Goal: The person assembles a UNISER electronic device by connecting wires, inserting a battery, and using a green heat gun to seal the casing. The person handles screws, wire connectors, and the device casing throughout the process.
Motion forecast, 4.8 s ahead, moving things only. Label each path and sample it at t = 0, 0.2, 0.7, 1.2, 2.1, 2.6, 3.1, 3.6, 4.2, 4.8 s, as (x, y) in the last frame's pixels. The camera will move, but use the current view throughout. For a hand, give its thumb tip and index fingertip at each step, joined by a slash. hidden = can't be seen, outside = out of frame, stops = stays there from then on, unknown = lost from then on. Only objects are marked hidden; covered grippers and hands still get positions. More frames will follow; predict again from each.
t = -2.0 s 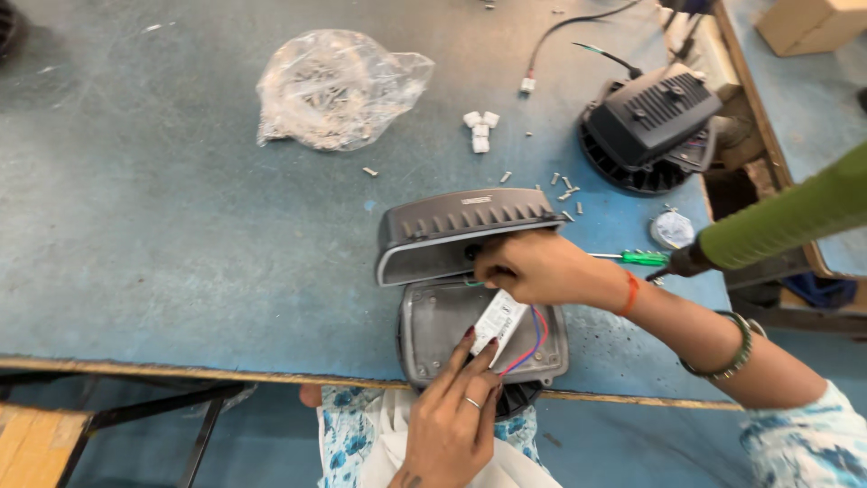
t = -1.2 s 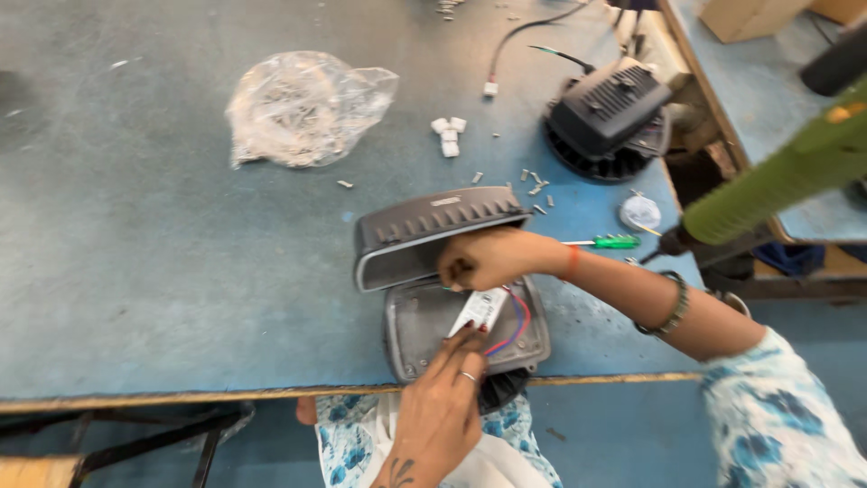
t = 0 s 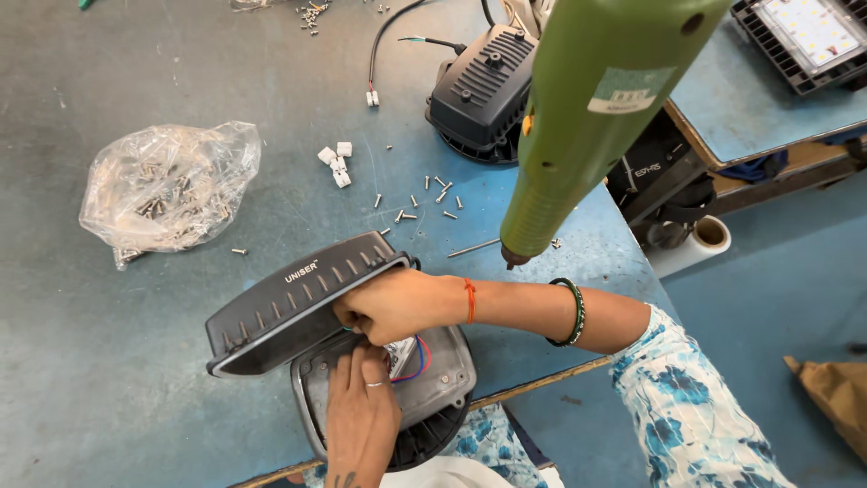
white rectangular LED driver module: (401, 357) (398, 357) (379, 369) stops
left hand: (380, 373)/(377, 354) (379, 375)/(378, 357) (348, 374)/(342, 359) (350, 352)/(355, 337) (353, 334)/(359, 323) (358, 338)/(364, 325) (354, 339)/(357, 328) (349, 341)/(354, 330) (358, 337)/(359, 328) (357, 332)/(348, 320)
right hand: (373, 331)/(359, 325) (375, 332)/(364, 329) (385, 328)/(375, 327) (390, 323)/(381, 321) (391, 326)/(377, 326) (385, 324)/(377, 319) (383, 324)/(378, 316) (381, 325)/(374, 318) stops

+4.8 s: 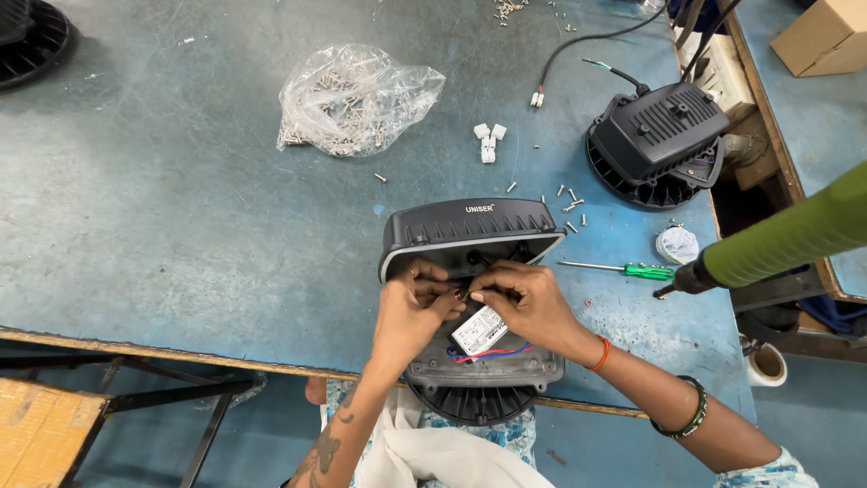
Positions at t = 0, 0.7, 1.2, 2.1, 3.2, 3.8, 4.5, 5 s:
left hand: (451, 294)/(447, 280) (458, 299)/(461, 289) (463, 291)/(469, 286) (459, 291)/(463, 279) (451, 302)/(460, 289) (460, 294)/(469, 280) (457, 297)/(465, 284) (454, 295)/(451, 286)
right hand: (478, 296)/(473, 287) (489, 295)/(488, 288) (490, 298)/(487, 291) (489, 297)/(491, 290) (495, 303)/(492, 294) (490, 297)/(488, 285) stops

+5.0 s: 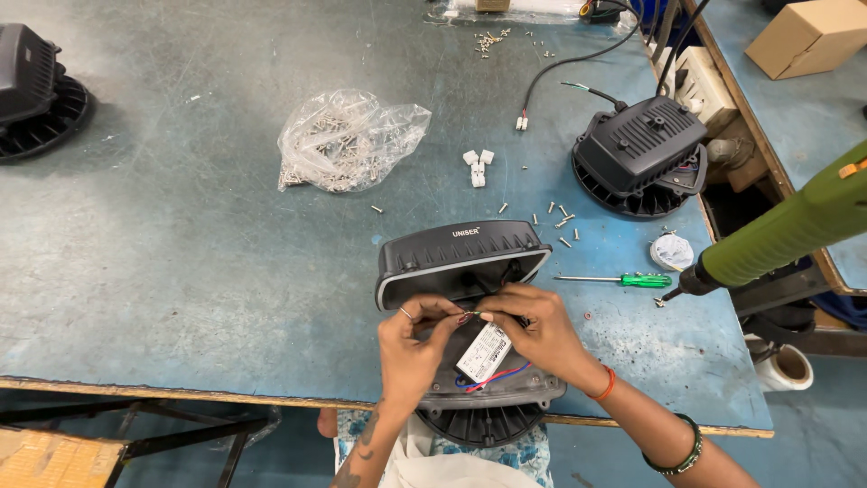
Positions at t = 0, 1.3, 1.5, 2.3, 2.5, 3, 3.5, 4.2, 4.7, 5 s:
green wire with ring terminal: (473, 313) (473, 314) (472, 314) (473, 318) (472, 316) (478, 316) (478, 317) (487, 305) (506, 306) (507, 299)
left hand: (455, 317)/(451, 309) (456, 321)/(454, 316) (454, 321)/(456, 316) (460, 318)/(462, 302) (462, 321)/(469, 304) (471, 323)/(468, 315) (464, 322)/(472, 315) (477, 314)/(477, 309) (489, 309)/(489, 304) (485, 304)/(486, 302)
right hand: (488, 316)/(482, 306) (486, 319)/(481, 310) (484, 319)/(481, 310) (498, 326)/(481, 313) (497, 327)/(480, 315) (494, 317)/(486, 309) (497, 319)/(486, 307) (501, 317)/(496, 309) (518, 361)/(508, 350) (498, 348)/(512, 340)

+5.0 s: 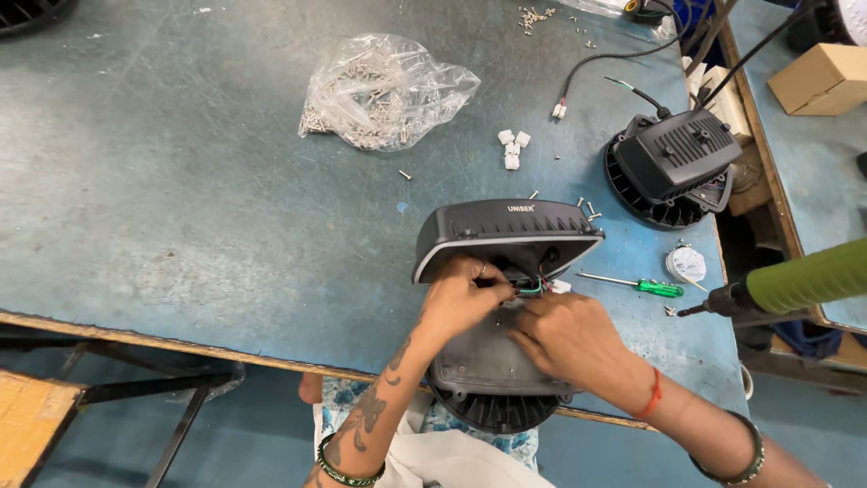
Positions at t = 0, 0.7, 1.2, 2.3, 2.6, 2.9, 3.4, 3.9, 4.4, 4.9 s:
white rectangular LED driver module: (546, 334) (567, 322) (589, 314) (617, 324) (617, 324) (617, 324) (617, 324) hidden hidden hidden
left hand: (506, 292)/(504, 289) (517, 314)/(519, 312) (517, 309)/(521, 310) (523, 302)/(528, 305) (520, 303)/(525, 308) (515, 296)/(516, 291) (498, 318)/(497, 312) (483, 310)/(485, 306) (474, 307)/(473, 305) (476, 308)/(480, 305)
right hand: (515, 337)/(529, 331) (538, 369)/(534, 355) (545, 340)/(542, 329) (539, 321)/(541, 310) (532, 324)/(543, 310) (538, 325)/(542, 317) (521, 334)/(522, 324) (513, 327)/(517, 315) (515, 328)/(521, 312) (528, 323)/(524, 312)

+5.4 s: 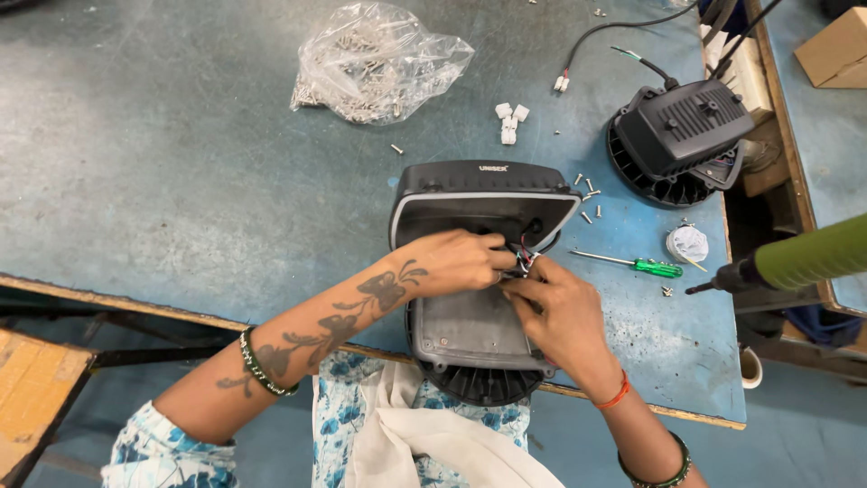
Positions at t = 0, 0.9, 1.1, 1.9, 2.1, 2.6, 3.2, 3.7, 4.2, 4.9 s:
green electric screwdriver (heat gun-like tool): (806, 253) (806, 253) (806, 253) (806, 253) (806, 253) (806, 253) (806, 253) (806, 253) (810, 259) (792, 160)
left hand: (476, 278)/(472, 277) (514, 274)/(505, 267) (513, 275)/(505, 268) (505, 269)/(498, 268) (492, 267)/(508, 266) (506, 258)/(507, 248) (506, 263)/(510, 246) (502, 259)/(506, 249) (491, 260)/(490, 256) (491, 260)/(487, 259)
right hand: (511, 295)/(506, 285) (515, 287)/(515, 285) (516, 286)/(518, 284) (521, 293)/(512, 284) (522, 294)/(510, 284) (520, 294)/(509, 285) (524, 300)/(502, 279) (692, 262)/(695, 248) (856, 243)/(810, 222) (860, 202)/(686, 179)

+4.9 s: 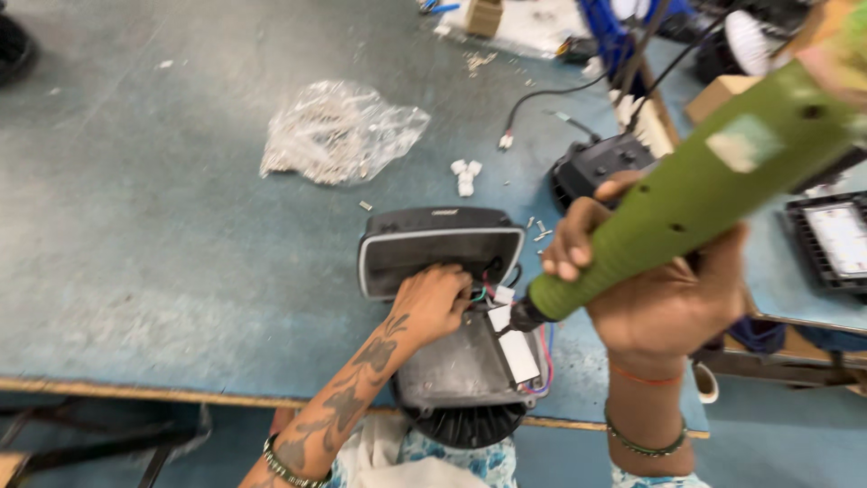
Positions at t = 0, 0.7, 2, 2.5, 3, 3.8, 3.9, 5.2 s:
green electric screwdriver (heat gun-like tool): hidden hidden (529, 270) (517, 266) (523, 267) (497, 269) (511, 276) (585, 303)
left hand: (463, 303)/(459, 301) (457, 302)/(456, 300) (462, 301)/(463, 298) (463, 306)/(462, 301) (466, 308)/(463, 302) (464, 307)/(462, 302) (462, 306)/(461, 301) (373, 250)/(367, 221)
right hand: (743, 225)/(619, 216) (649, 213)/(696, 179) (650, 295)/(579, 247) (628, 295)/(565, 247) (628, 297)/(564, 251) (608, 302)/(546, 263) (611, 308)/(545, 267) (619, 337)/(556, 277)

